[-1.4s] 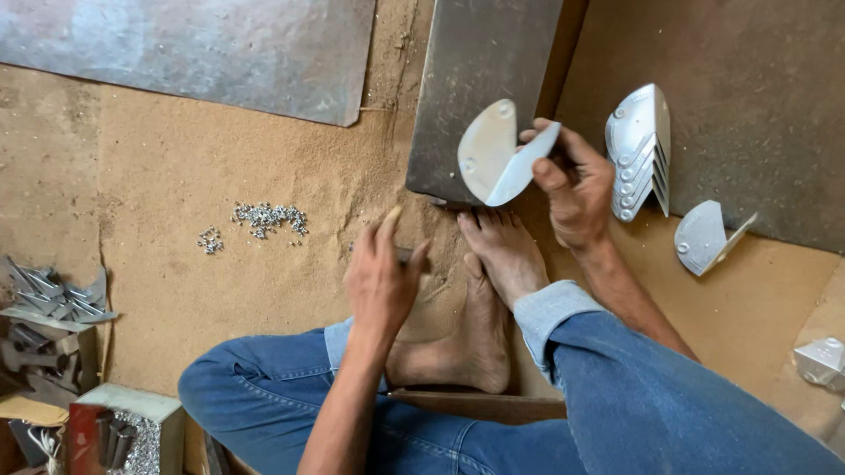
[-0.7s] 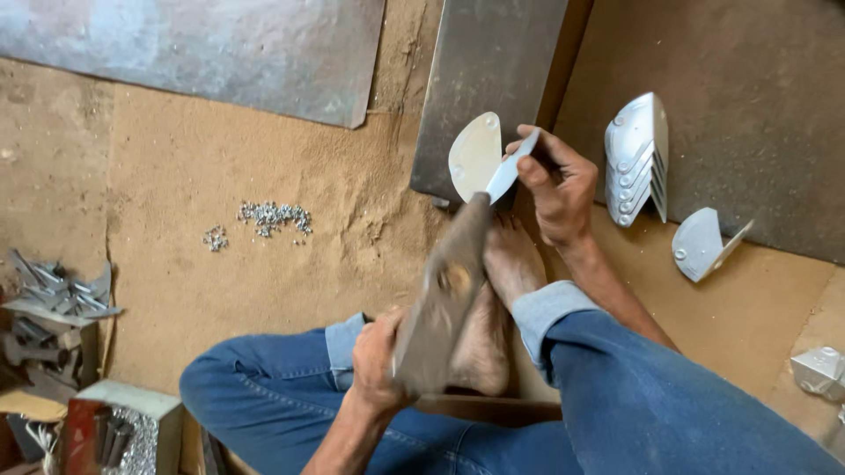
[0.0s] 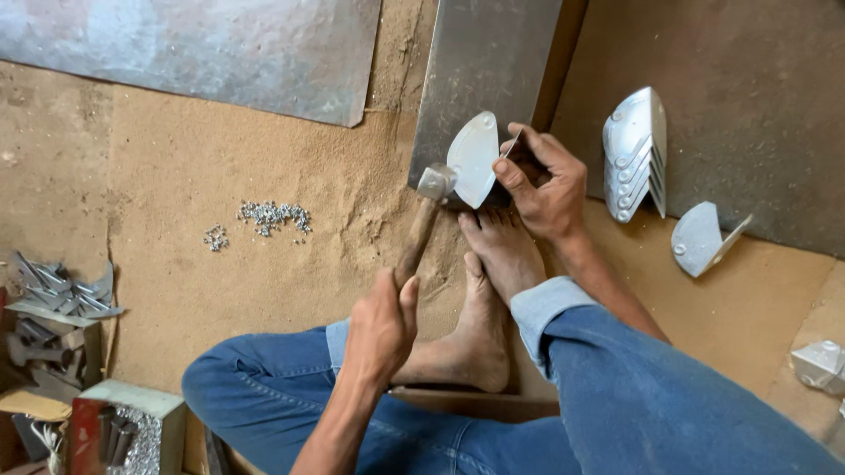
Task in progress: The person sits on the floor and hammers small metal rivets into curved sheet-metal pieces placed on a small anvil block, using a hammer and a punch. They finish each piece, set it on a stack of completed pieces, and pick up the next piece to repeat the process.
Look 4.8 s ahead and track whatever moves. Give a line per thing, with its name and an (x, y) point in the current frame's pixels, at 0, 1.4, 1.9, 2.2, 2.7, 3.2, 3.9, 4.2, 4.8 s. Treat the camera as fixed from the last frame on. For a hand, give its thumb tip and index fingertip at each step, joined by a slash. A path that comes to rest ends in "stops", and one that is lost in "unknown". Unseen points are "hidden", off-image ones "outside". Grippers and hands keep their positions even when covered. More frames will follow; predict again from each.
wooden-handled hammer: (417, 240) (427, 257) (427, 257) (427, 257) (431, 280) (370, 379) (423, 245) (364, 368) (382, 297)
folded sheet-metal corner piece: (483, 160) (527, 173) (529, 166) (502, 166) (475, 162) (473, 165) (471, 166) (469, 168) (632, 118)
left hand: (413, 293)/(399, 285) (307, 258)/(302, 252) (426, 199)/(417, 195) (435, 250)/(409, 216) (417, 332)/(405, 311) (380, 309)/(376, 324) (411, 297)/(398, 291) (406, 298)/(387, 284) (336, 294)/(327, 288)
right hand: (498, 164)/(512, 127) (520, 176)/(545, 150) (541, 159)/(546, 150) (517, 151)/(522, 145) (489, 152)/(491, 145) (484, 153)/(490, 148) (485, 154)/(487, 148) (483, 153)/(485, 146) (667, 139)/(655, 106)

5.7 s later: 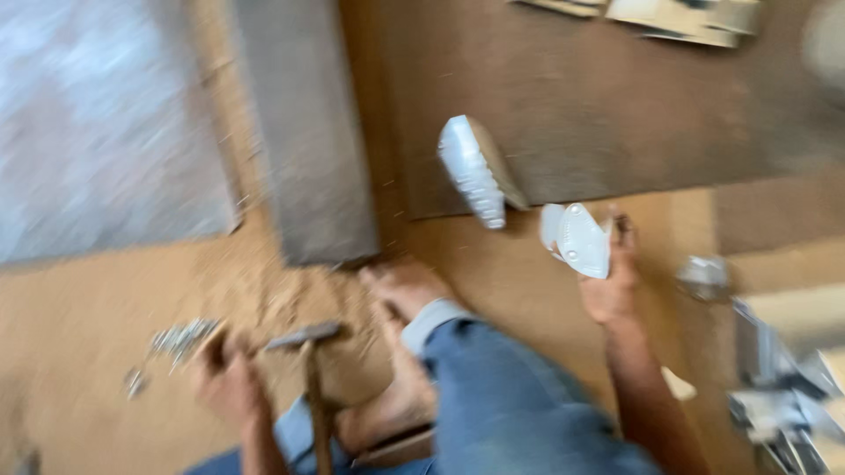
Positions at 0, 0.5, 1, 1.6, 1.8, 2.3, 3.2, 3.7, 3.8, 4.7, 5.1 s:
wooden-handled hammer: (313, 385) (313, 385) (346, 344) (335, 401) (333, 360) (346, 405) (346, 405) (353, 346) (367, 359) (333, 444) (334, 448)
folded sheet-metal corner piece: (577, 239) (366, 221) (352, 232) (351, 236) (344, 232) (349, 222) (362, 208) (337, 220) stops
left hand: (235, 337)/(227, 331) (336, 345)/(298, 330) (340, 398)/(329, 388) (310, 370)/(300, 368) (346, 387)/(340, 387) (221, 349)/(222, 352) (340, 291)/(302, 272) (343, 406)/(329, 385) (351, 370)/(323, 356) (323, 380)/(309, 374) (318, 391)/(290, 384)
right hand: (596, 241)/(611, 209) (367, 204)/(379, 200) (358, 212)/(367, 209) (359, 217)/(363, 211) (359, 217)/(366, 209) (371, 210)/(363, 199) (385, 196)/(380, 175) (345, 214)/(353, 190) stops

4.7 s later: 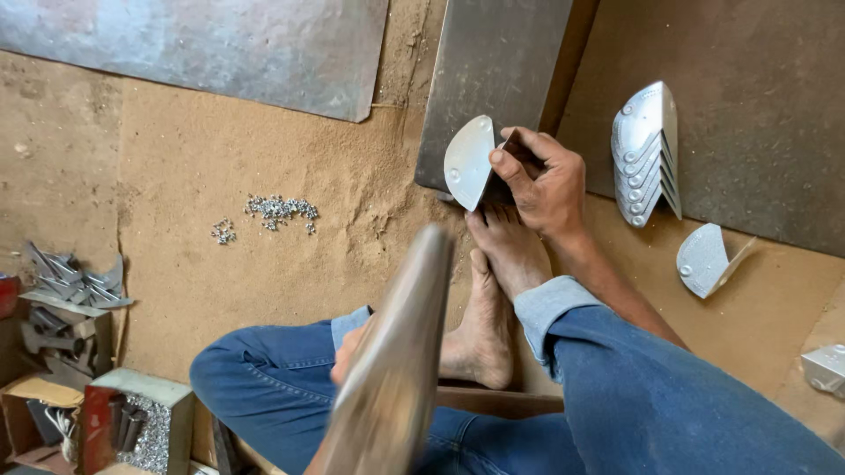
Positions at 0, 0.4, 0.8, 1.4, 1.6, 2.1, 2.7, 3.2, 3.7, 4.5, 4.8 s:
wooden-handled hammer: (389, 369) (388, 372) (307, 318) (422, 260) (416, 251) (407, 253) (388, 272) (387, 317) (387, 317) (417, 272) (419, 247)
folded sheet-metal corner piece: (479, 161) (480, 162) (479, 163) (478, 157) (479, 156) (479, 161) (481, 161) (516, 173) (514, 178) (476, 161) (474, 164)
left hand: (411, 313)/(399, 302) (401, 320)/(378, 303) (386, 325)/(360, 305) (411, 309)/(394, 294) (412, 303)/(392, 286) (402, 291)/(382, 279) (401, 300)/(396, 303) (308, 232)/(301, 231) (449, 185)/(442, 178) (410, 328)/(400, 313) (414, 297)/(395, 293)
right hand: (494, 155)/(506, 136) (493, 153)/(505, 135) (494, 153)/(504, 136) (493, 153)/(502, 136) (493, 154)/(503, 136) (493, 152)/(505, 134) (513, 159)/(515, 137) (518, 181)/(548, 144) (528, 173)/(538, 155) (493, 149)/(497, 144) (490, 153)/(492, 145)

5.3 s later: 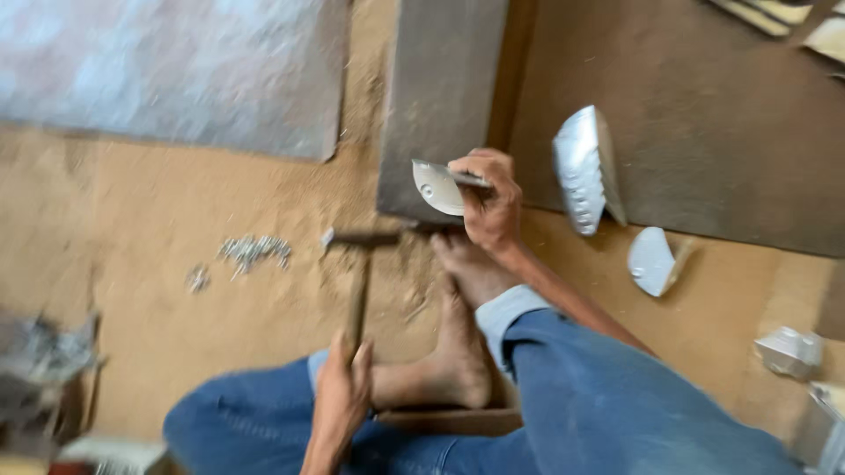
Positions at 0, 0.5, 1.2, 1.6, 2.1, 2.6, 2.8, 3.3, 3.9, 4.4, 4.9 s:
wooden-handled hammer: (358, 297) (364, 335) (364, 335) (364, 335) (377, 345) (345, 284) (345, 284) (345, 284) (345, 284) (345, 284) (366, 345)
folded sheet-metal corner piece: (442, 187) (582, 128) stops
folded sheet-metal corner piece: (656, 261) (656, 261) (664, 258) (469, 188) (494, 179) (520, 190) (529, 198) (600, 205) (668, 172) (676, 170) (466, 176)
left hand: (364, 347)/(356, 345) (286, 275)/(271, 276) (332, 243)/(324, 243) (398, 273)/(361, 247) (364, 379)/(389, 387) (402, 231)/(397, 214) (418, 200)/(412, 196) (427, 190)/(411, 177) (330, 215)/(330, 215) (350, 233)/(345, 230) (384, 358)/(386, 357)
right hand: (473, 177)/(467, 164) (628, 206)/(653, 176) (696, 271)/(681, 235) (473, 173)/(481, 167) (494, 167)/(504, 161) (527, 181)/(537, 172) (537, 188)/(548, 179) (585, 211)/(603, 198) (575, 205)/(601, 188) (580, 189)/(614, 166) (460, 162)/(501, 152)

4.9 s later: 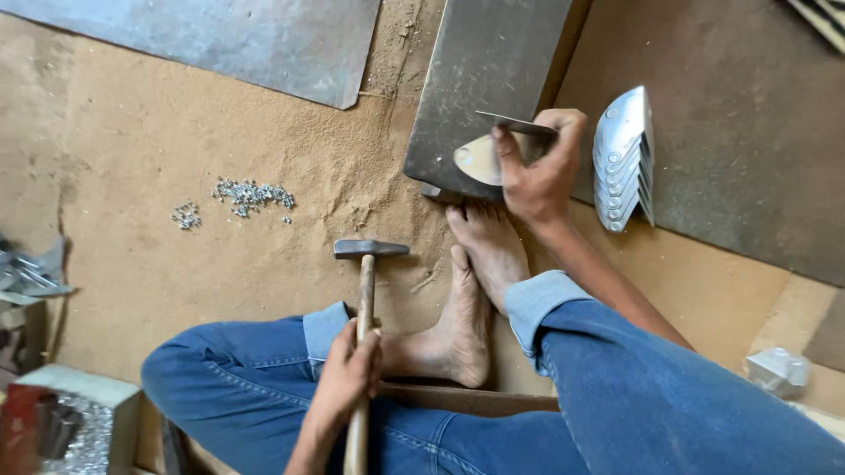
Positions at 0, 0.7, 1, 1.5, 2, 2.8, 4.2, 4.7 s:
wooden-handled hammer: (364, 317) (402, 229) (426, 354) (362, 317) (362, 317) (362, 317) (368, 287) (363, 254)
folded sheet-metal corner piece: (491, 152) (460, 153) (460, 155) (474, 156) (485, 147) (488, 148) (470, 154) (498, 176)
left hand: (380, 331)/(381, 330) (400, 287)/(383, 280) (405, 296)/(383, 282) (319, 284)/(312, 274) (266, 232)/(265, 233) (415, 221)/(389, 185) (370, 320)/(364, 321) (378, 274)/(379, 272)
right hand: (497, 135)/(542, 131) (463, 137)/(504, 132) (464, 137)/(503, 133) (484, 168)/(500, 137) (500, 156)/(502, 135) (523, 149)/(530, 113) (498, 167)/(508, 134) (507, 174)/(524, 152)

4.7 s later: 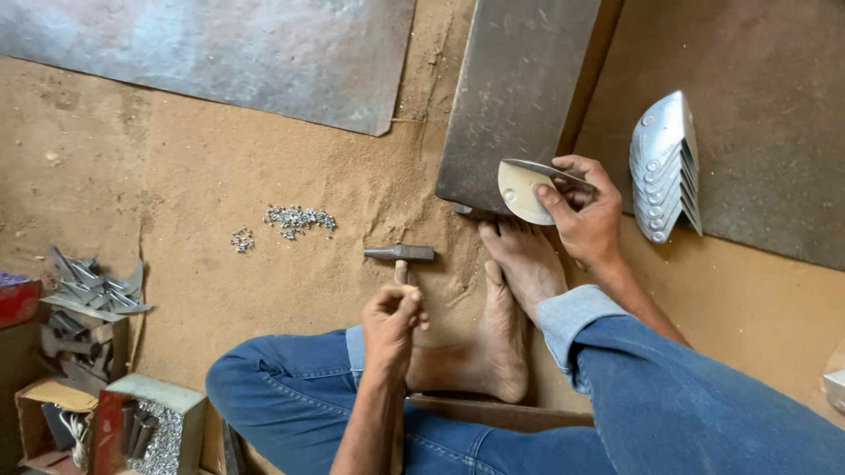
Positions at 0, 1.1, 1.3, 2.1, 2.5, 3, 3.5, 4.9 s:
wooden-handled hammer: (400, 270) (421, 315) (451, 295) (394, 294) (403, 315) (394, 284) (393, 285) hidden
folded sheet-metal corner piece: (532, 189) (496, 178) (495, 172) (534, 158) (661, 112) (645, 102) (645, 102) hidden
stack of nested metal corner pieces: (664, 168) (664, 168) (664, 168) (664, 168) (664, 168) (648, 156) (642, 149) (686, 439)
left hand: (415, 289)/(416, 288) (419, 356)/(425, 331) (439, 338)/(425, 319) (394, 339)/(384, 328) (298, 248)/(289, 223) (404, 312)/(384, 283) (409, 303)/(387, 278) unknown
right hand: (540, 188)/(557, 165) (517, 164)/(518, 158) (519, 167)/(520, 159) (575, 158)/(577, 141) (667, 176)/(681, 132) (650, 242)/(620, 154) (658, 165)/(620, 116) (653, 452)/(711, 428)

